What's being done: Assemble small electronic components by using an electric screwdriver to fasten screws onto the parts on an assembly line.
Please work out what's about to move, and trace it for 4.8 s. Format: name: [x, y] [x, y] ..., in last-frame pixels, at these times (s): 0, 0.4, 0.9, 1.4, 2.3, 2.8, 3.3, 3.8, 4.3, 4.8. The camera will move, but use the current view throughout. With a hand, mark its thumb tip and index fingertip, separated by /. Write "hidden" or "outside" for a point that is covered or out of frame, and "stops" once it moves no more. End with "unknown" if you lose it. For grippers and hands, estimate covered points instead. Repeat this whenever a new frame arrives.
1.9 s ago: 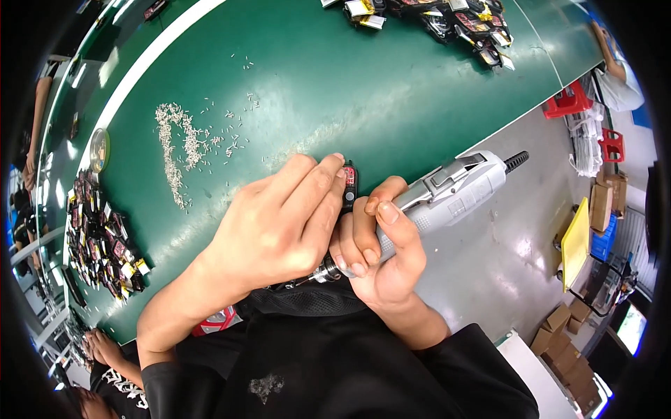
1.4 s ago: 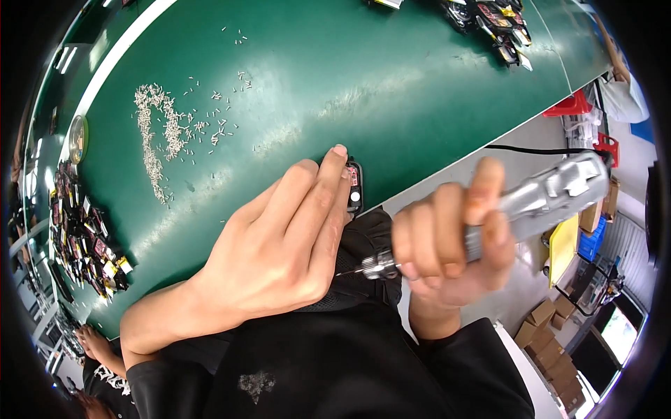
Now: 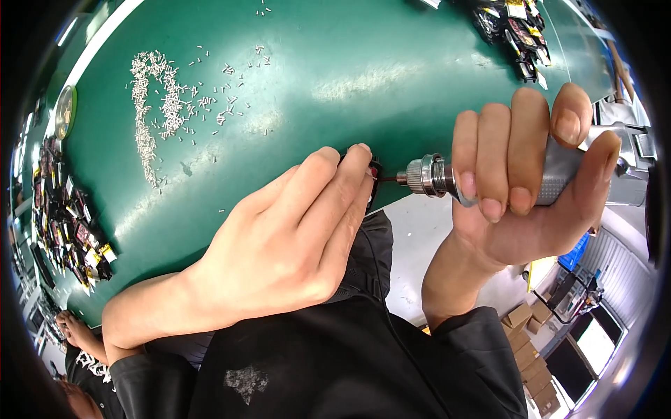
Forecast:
left hand: [320, 211]/[355, 170] [326, 207]/[359, 167] [322, 208]/[356, 169] [323, 205]/[356, 169] [322, 202]/[354, 168] [320, 212]/[349, 169] [50, 256]/[35, 242] [79, 206]/[64, 191] [133, 103]/[131, 86] [127, 223]/[130, 232]
right hand: [611, 148]/[566, 143] [616, 158]/[576, 152] [617, 146]/[579, 137] [605, 129]/[567, 121] [603, 141]/[548, 138] [532, 107]/[483, 113] [533, 117]/[503, 106] [502, 100]/[482, 105] [516, 107]/[504, 110] [526, 118]/[499, 123]

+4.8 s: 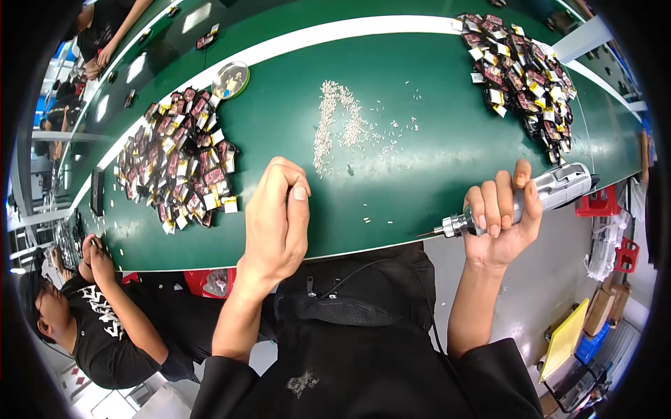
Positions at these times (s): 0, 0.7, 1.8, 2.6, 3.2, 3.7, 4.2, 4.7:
left hand: [302, 184]/[300, 190] [344, 243]/[356, 248] [312, 219]/[324, 189] [125, 109]/[114, 119] [115, 123]/[110, 120] [385, 208]/[421, 173] [421, 202]/[444, 178] [426, 223]/[443, 201]
right hand: [534, 180]/[522, 182] [540, 198]/[519, 199] [537, 181]/[515, 179] [540, 188]/[530, 178] [538, 188]/[532, 180] [533, 192]/[524, 193] [502, 236]/[489, 243] [473, 234]/[467, 236]

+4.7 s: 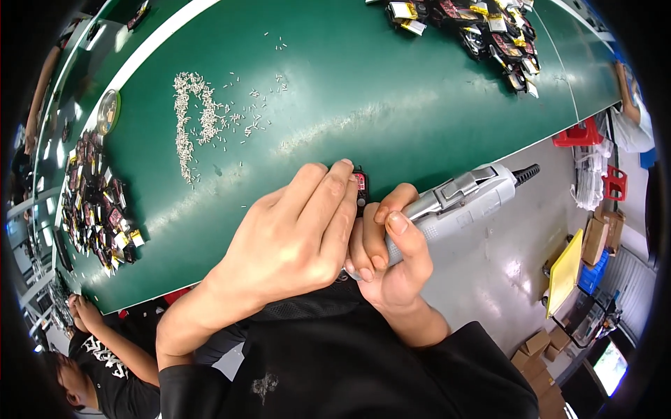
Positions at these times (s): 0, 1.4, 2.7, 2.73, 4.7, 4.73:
left hand: [330, 208]/[343, 175] [329, 214]/[344, 187] [57, 170]/[50, 167] [62, 164]/[53, 161] unknown
right hand: [395, 215]/[387, 219] [543, 116]/[469, 133] [473, 121]/[462, 128] [472, 122]/[461, 129] [447, 110]/[436, 114] [458, 110]/[446, 114]

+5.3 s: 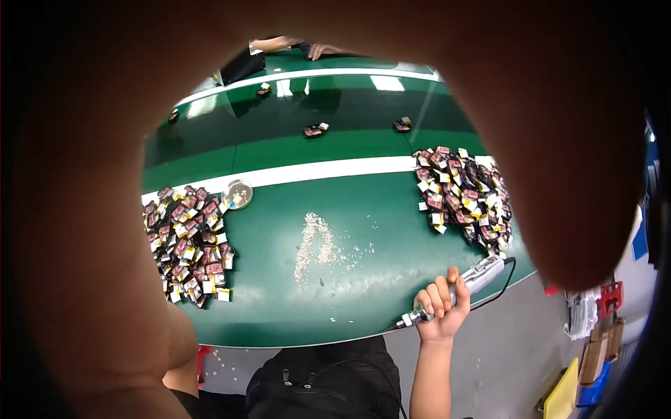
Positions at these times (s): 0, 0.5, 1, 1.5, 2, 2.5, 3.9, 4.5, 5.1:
right hand: [462, 285]/[456, 287] [464, 280]/[457, 283] [463, 283]/[457, 286] [465, 279]/[458, 282] [465, 281]/[458, 283] [468, 288]/[453, 289] [472, 291]/[459, 291] [450, 278]/[443, 282] [451, 280]/[443, 283]

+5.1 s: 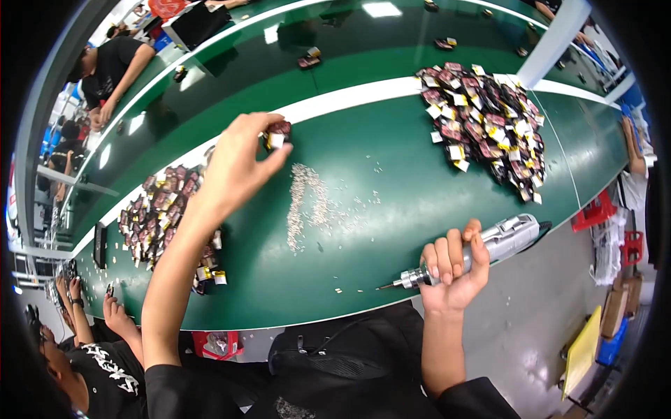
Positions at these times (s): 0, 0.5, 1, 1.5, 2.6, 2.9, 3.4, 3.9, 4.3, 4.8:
left hand: [276, 152]/[276, 122] [367, 282]/[390, 258] [374, 295]/[392, 276] [371, 305]/[382, 277] [373, 304]/[385, 282] [367, 309]/[382, 278] [280, 286]/[278, 255] [267, 289]/[268, 273] [325, 302]/[336, 285] [273, 230]/[274, 224]
right hand: [480, 234]/[471, 239] [470, 290]/[459, 293] [426, 299]/[420, 299] [433, 298]/[427, 296] [487, 274]/[468, 273] [456, 256]/[446, 255] [514, 244]/[504, 234] [478, 231]/[465, 235] [487, 236]/[474, 242] [487, 238]/[476, 245]

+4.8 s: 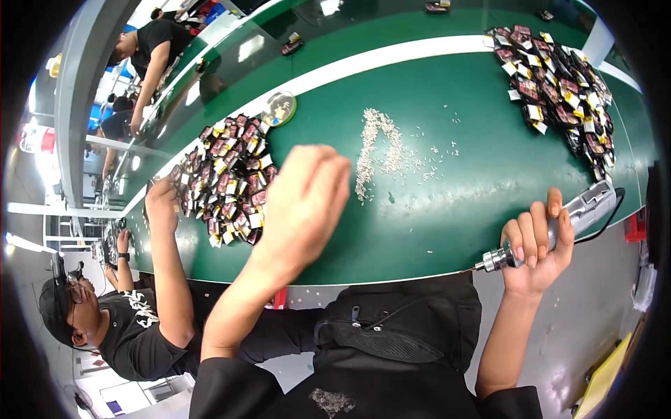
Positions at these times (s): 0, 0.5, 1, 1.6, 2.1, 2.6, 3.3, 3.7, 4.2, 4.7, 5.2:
left hand: [338, 172]/[339, 163] [261, 103]/[258, 99] [400, 245]/[424, 230] [309, 131]/[302, 126] [302, 112]/[297, 109] [346, 127]/[353, 117] [368, 215]/[361, 211] [415, 278]/[417, 290] [407, 288]/[413, 306] [429, 280]/[426, 288] [435, 271]/[441, 271]
right hand: [565, 205]/[555, 211] [564, 205]/[554, 208] [566, 203]/[555, 205] [567, 209]/[558, 213] [563, 201]/[553, 205] [564, 202]/[554, 207] [553, 209]/[545, 213] [609, 243]/[595, 243] [600, 249]/[583, 254] [604, 253]/[586, 254] [602, 237]/[584, 233]

